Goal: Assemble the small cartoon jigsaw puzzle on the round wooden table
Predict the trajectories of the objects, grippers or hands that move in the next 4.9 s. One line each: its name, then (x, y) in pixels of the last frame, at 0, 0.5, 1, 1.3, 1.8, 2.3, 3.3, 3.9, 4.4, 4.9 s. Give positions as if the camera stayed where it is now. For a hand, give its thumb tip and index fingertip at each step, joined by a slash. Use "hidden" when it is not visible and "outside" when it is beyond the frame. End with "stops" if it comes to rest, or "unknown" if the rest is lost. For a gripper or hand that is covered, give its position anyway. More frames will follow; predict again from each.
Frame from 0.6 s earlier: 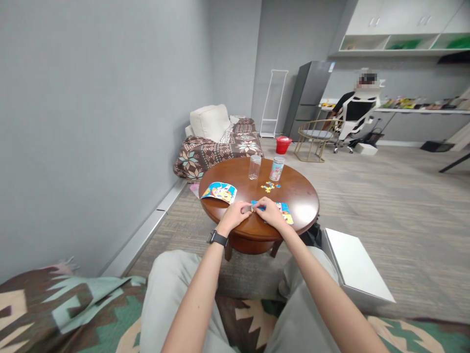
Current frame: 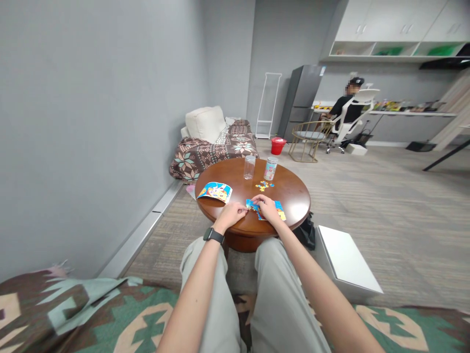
left hand: (246, 212)/(249, 212) (246, 212)/(248, 209) (249, 213)/(249, 214) (247, 208)/(247, 213) (245, 208)/(245, 209) (245, 210)/(248, 208) (245, 212)/(249, 211) (246, 212)/(249, 205) (244, 211)/(248, 201) (256, 186)/(258, 185)
right hand: (259, 204)/(253, 202) (260, 204)/(254, 202) (260, 204)/(253, 203) (259, 205)/(253, 203) (250, 209)/(246, 208) (251, 208)/(248, 207) (266, 197)/(261, 197) (282, 198)/(281, 196) (277, 191)/(272, 186) (272, 192)/(269, 189)

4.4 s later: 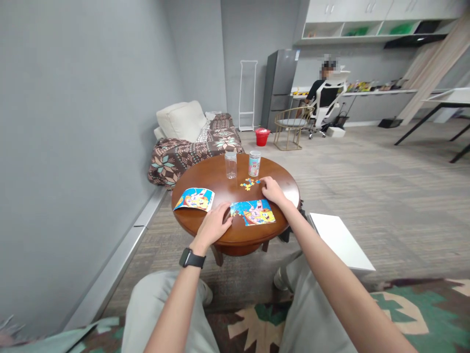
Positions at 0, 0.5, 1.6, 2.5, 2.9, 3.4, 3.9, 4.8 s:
left hand: (229, 218)/(233, 205) (241, 185)/(243, 184) (242, 187)/(241, 188) (241, 184)/(240, 181) stops
right hand: (264, 188)/(258, 183) (259, 189)/(255, 186) (255, 191)/(252, 189) (255, 188)/(254, 188) (255, 188)/(259, 187) (256, 188)/(253, 189) (256, 190)/(255, 187) (256, 185)/(257, 185)

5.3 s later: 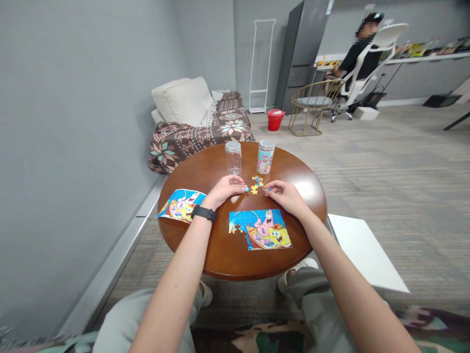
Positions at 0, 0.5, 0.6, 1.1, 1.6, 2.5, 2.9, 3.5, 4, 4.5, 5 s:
right hand: (265, 192)/(263, 189) (265, 192)/(266, 189) (265, 192)/(266, 191) (265, 192)/(264, 192) (266, 195)/(263, 191) (264, 192)/(264, 188) (264, 193)/(265, 192) (266, 195)/(265, 188) (265, 192)/(263, 189) (265, 195)/(271, 194) (265, 194)/(266, 192)

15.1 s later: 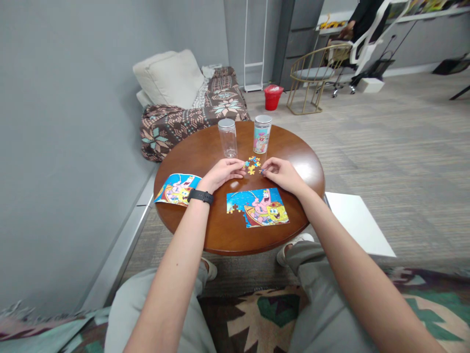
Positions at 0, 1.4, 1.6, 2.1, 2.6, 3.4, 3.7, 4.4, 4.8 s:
left hand: (247, 165)/(245, 166) (245, 170)/(240, 167) (246, 169)/(240, 167) (247, 167)/(246, 167) (248, 175)/(243, 168) (249, 170)/(242, 166) stops

